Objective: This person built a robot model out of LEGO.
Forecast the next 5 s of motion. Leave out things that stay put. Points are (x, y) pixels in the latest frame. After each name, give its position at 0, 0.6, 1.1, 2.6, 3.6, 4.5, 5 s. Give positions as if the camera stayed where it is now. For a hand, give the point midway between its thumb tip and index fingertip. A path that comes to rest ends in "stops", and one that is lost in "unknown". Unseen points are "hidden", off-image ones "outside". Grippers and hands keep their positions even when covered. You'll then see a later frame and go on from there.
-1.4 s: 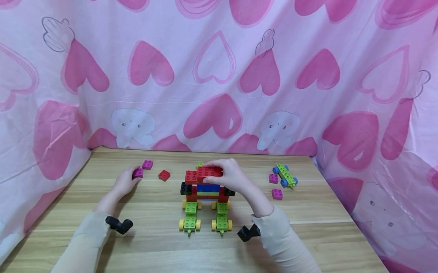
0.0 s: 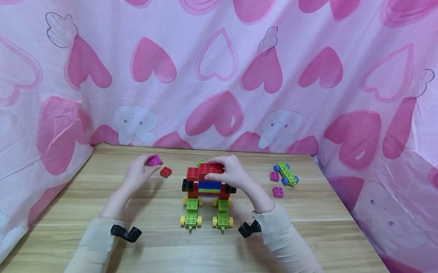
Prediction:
magenta square brick: (155, 160) (178, 163) (181, 165) (186, 169) stops
left hand: (156, 160) (181, 163) (184, 166) (191, 170) stops

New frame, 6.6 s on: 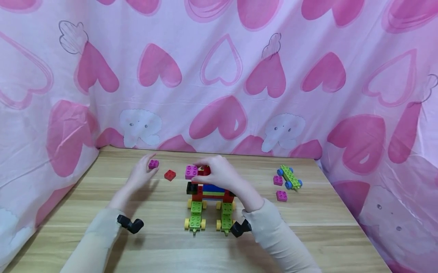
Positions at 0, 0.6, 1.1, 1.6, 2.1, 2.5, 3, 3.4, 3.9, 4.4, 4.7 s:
magenta square brick: (153, 164) (153, 164) (154, 163) (155, 164) (152, 169) (153, 170) (160, 161) (170, 154) (179, 160) (186, 167) (187, 167)
left hand: (155, 161) (153, 162) (152, 164) (154, 165) (154, 170) (155, 170) (162, 161) (173, 154) (182, 160) (188, 167) (189, 168)

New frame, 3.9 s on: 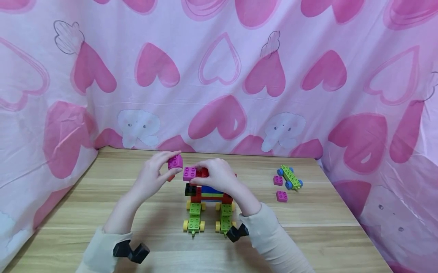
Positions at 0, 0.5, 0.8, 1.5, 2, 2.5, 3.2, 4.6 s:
magenta square brick: (174, 162) (181, 169) stops
left hand: (180, 161) (186, 168) (187, 169) (188, 168) (188, 170) stops

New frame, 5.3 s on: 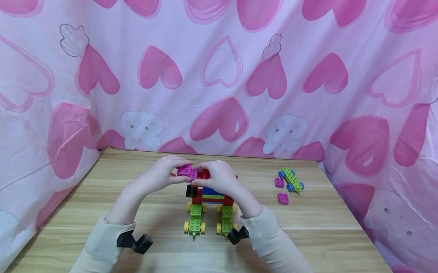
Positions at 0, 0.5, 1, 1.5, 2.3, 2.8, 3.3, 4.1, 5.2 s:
magenta square brick: (283, 199) (283, 199) (283, 199) (283, 199) (283, 199) (283, 199) (283, 199) (282, 198) (255, 179)
left hand: (191, 173) (191, 173) (191, 172) (192, 173) (207, 169) (225, 170) (230, 178) (231, 179) (233, 180)
right hand: (192, 176) (192, 176) (192, 176) (192, 175) (222, 161) (255, 170) (277, 185) (279, 199) (252, 179)

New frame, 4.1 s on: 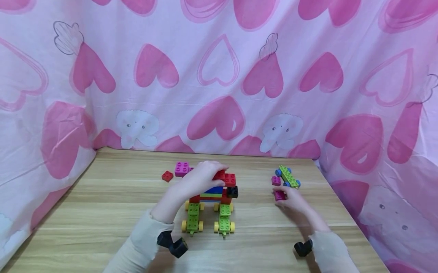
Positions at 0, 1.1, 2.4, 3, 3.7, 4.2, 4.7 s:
magenta square brick: (279, 196) (253, 177) (237, 175) stops
right hand: (276, 197) (249, 177) (233, 176) (232, 177) (232, 177) (240, 173) (268, 169)

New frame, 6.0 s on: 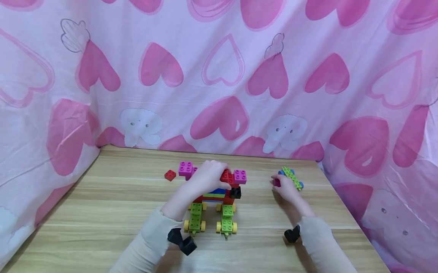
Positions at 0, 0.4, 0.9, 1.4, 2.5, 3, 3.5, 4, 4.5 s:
magenta square brick: (276, 182) (276, 181) (274, 181) (273, 182) (256, 166) (253, 167) (249, 169) stops
left hand: (231, 183) (231, 183) (231, 182) (231, 182) (231, 183) (234, 180) (240, 178) stops
right hand: (274, 182) (274, 182) (274, 181) (272, 180) (254, 167) (250, 166) (248, 169) (246, 172) (245, 172)

